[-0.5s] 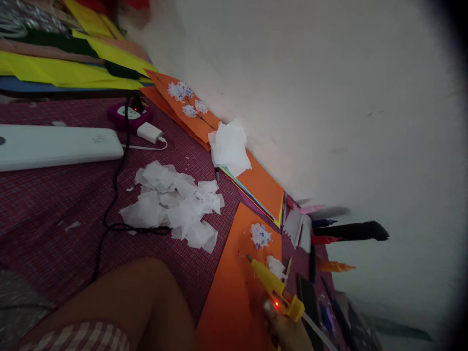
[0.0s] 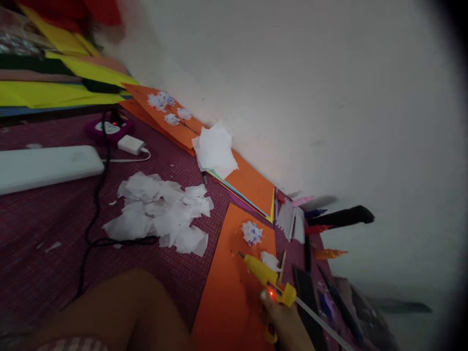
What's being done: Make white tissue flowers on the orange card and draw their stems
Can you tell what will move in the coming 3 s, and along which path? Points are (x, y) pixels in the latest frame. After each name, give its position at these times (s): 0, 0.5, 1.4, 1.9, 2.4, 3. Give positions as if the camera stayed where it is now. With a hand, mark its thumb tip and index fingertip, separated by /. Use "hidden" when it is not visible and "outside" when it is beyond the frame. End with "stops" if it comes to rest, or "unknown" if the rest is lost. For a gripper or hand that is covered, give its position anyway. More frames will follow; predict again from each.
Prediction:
right hand: (258, 286)/(255, 284) (261, 283)/(249, 279) (261, 293)/(257, 284) (265, 279)/(255, 286) unknown

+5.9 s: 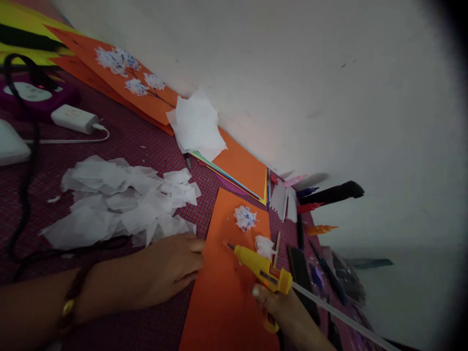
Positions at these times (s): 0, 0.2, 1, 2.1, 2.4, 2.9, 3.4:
yellow hot glue gun: hidden (267, 271) (268, 270) (267, 266) (280, 259) (265, 260) (269, 278)

